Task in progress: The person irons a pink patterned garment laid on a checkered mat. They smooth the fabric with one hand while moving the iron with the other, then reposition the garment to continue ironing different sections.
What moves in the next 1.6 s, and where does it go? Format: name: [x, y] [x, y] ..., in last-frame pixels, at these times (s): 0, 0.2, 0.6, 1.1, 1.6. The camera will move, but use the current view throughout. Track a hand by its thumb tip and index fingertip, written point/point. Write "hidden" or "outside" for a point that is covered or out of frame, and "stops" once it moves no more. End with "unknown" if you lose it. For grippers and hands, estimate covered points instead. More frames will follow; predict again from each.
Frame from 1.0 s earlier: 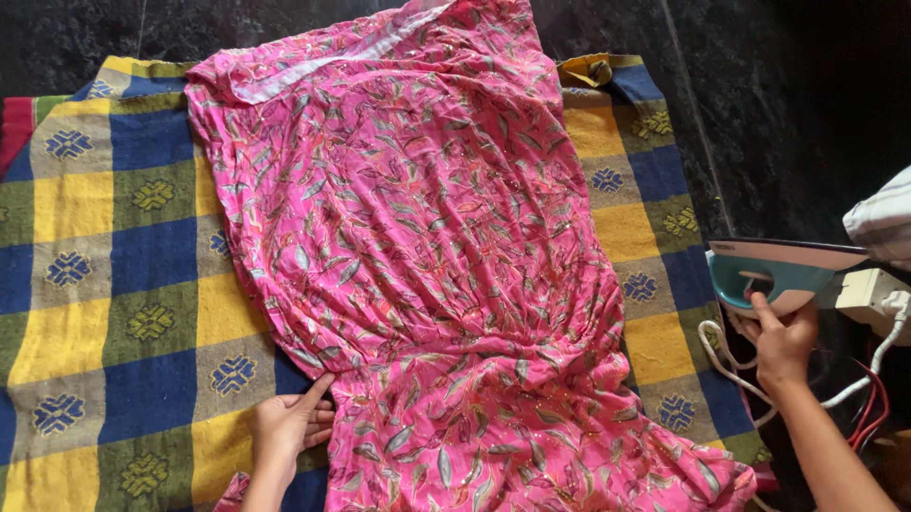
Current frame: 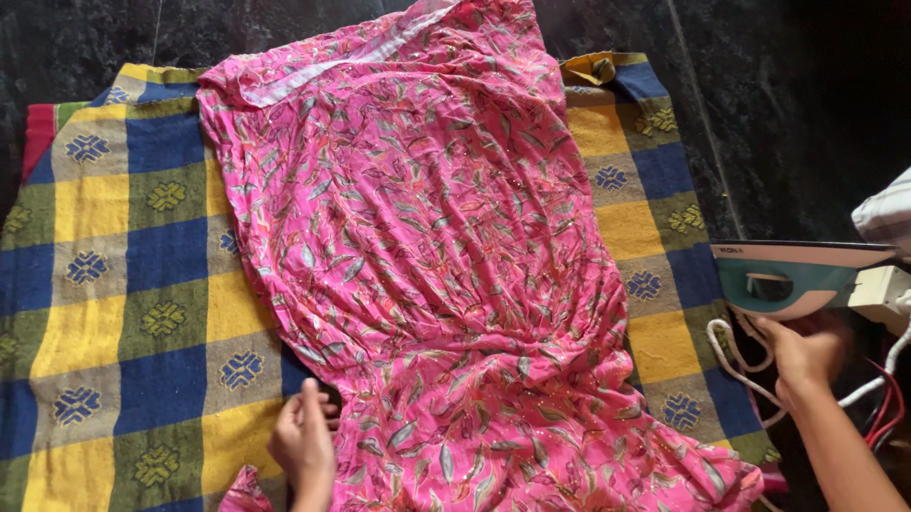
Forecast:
pink patterned garment: [441, 270] [442, 267] [426, 264] [433, 278] [407, 245]
left hand: [313, 383]/[328, 399] [361, 377]/[333, 382] [266, 413]/[263, 418] [274, 350]/[290, 339] [293, 415]/[312, 407]
right hand: [764, 318]/[789, 315] [708, 349]/[729, 342] [598, 312]/[603, 321] [628, 248]/[610, 245] [614, 314]/[602, 321]

